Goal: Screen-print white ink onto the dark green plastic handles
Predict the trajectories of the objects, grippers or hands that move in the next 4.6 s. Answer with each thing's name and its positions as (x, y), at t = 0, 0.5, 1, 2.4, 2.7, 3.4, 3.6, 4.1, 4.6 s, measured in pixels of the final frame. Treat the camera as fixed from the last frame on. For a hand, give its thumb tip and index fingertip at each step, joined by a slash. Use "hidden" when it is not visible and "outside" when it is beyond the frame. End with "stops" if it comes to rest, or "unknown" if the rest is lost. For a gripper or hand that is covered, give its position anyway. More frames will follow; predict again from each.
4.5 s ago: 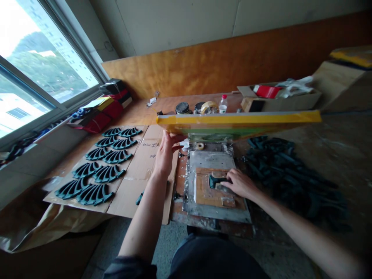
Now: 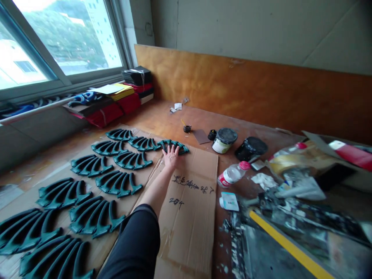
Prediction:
screen-printing frame with green mesh: (325, 232) (325, 232) (267, 275) outside outside hidden hidden hidden hidden
ink squeegee: (302, 184) (302, 184) (302, 184) outside hidden hidden hidden hidden hidden
bunch of dark green handles: (173, 146) (187, 161) stops
left hand: (183, 156)/(180, 148) (295, 248)/(281, 230) outside outside unknown

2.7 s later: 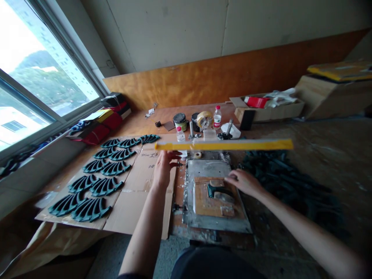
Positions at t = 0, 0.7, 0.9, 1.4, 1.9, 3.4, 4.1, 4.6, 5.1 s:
screen-printing frame with green mesh: (216, 145) (214, 137) (214, 137) (214, 137) hidden (216, 135) (214, 136) (214, 136) (213, 188)
dark green plastic handle: (217, 190) (171, 194) (160, 195) (160, 196) stops
dark green plastic handle: hidden hidden hidden (216, 191) hidden (216, 188) (187, 193) (153, 198) (153, 198)
right hand: (227, 176)/(231, 177) (255, 177)/(246, 176) (259, 180)/(249, 179) (221, 191)/(212, 189) (235, 168)/(232, 162) (225, 180)/(230, 182) (271, 189)/(262, 187) (230, 185)/(229, 180) (236, 189)/(232, 187)

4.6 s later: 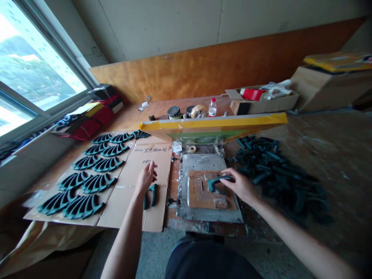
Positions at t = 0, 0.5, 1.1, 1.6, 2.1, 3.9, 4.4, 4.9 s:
screen-printing frame with green mesh: (209, 129) (206, 183) (201, 185) (202, 185) (211, 153) (207, 180) (202, 184) (201, 185)
ink squeegee: (204, 154) (204, 154) (206, 186) (209, 187) (202, 136) (202, 136) (206, 181) (210, 191)
dark green plastic handle: (219, 182) hidden hidden hidden (137, 200) stops
left hand: (152, 162)/(156, 164) (161, 177)/(171, 178) (175, 190)/(172, 183) (175, 190)/(173, 183) (156, 147)/(167, 148) (160, 172)/(170, 173) (176, 191)/(173, 183) (175, 190)/(173, 184)
right hand: (223, 178)/(222, 174) (229, 182)/(225, 180) (217, 184)/(212, 188) (212, 187)/(208, 186) (226, 159)/(228, 161) (231, 171)/(225, 168) (213, 181)/(210, 184) (213, 190)/(208, 190)

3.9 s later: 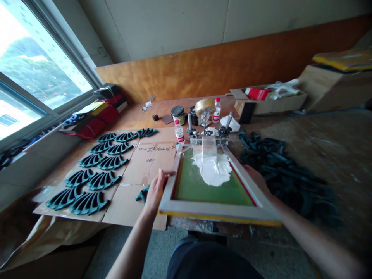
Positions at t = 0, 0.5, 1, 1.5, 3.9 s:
screen-printing frame with green mesh: (212, 180) (207, 184) (207, 185) (218, 158) (212, 184)
ink squeegee: (209, 147) (212, 181) (215, 191) (212, 136) (212, 136)
left hand: (165, 170)/(174, 171) (179, 190)/(177, 182) (179, 189)/(176, 183) (158, 150)/(171, 151) (170, 175)/(175, 172)
right hand: (236, 171)/(230, 168) (217, 181)/(214, 184) (218, 189)/(213, 190) (235, 149)/(236, 150) (236, 164)/(230, 161)

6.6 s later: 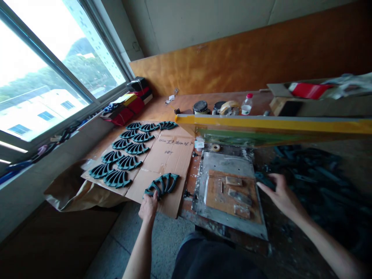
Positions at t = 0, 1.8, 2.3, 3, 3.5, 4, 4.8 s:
screen-printing frame with green mesh: (256, 130) (256, 130) (242, 157) (223, 186) (224, 187) (240, 134) (228, 130)
ink squeegee: (238, 135) (238, 135) (238, 135) (232, 190) (235, 186) hidden hidden
bunch of dark green handles: (162, 184) (162, 134) stops
dark green plastic handle: (266, 181) (223, 180) (232, 186) hidden hidden (236, 187) hidden
left hand: (157, 190)/(152, 196) (173, 135)/(173, 134) (181, 140)/(194, 150) (196, 183)/(193, 174) (196, 182)/(192, 174) (183, 131)/(193, 136) unknown
right hand: (261, 181)/(265, 178) (236, 187)/(230, 182) (245, 190)/(243, 181) (239, 190)/(234, 193) (233, 189)/(226, 183) (249, 176)/(255, 178) (291, 188)/(284, 186)

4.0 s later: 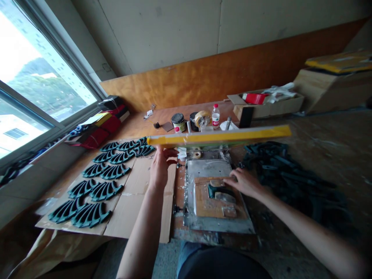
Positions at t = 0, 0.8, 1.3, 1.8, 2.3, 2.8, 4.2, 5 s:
screen-printing frame with green mesh: (214, 139) (204, 137) (215, 135) (210, 193) (210, 193) (212, 195) (214, 134) (210, 192)
ink squeegee: hidden hidden hidden (210, 167) (214, 188) (211, 161) hidden (212, 166)
dark green plastic handle: (219, 190) hidden hidden (159, 198) stops
dark green plastic handle: hidden hidden (216, 190) hidden hidden hidden (155, 205) (152, 202)
right hand: (228, 176)/(233, 177) (261, 178)/(257, 178) (208, 199)/(205, 191) (214, 168)/(212, 157) (223, 192)/(220, 196) (214, 159)/(211, 148) (226, 186)/(219, 178) (219, 168)/(218, 157)

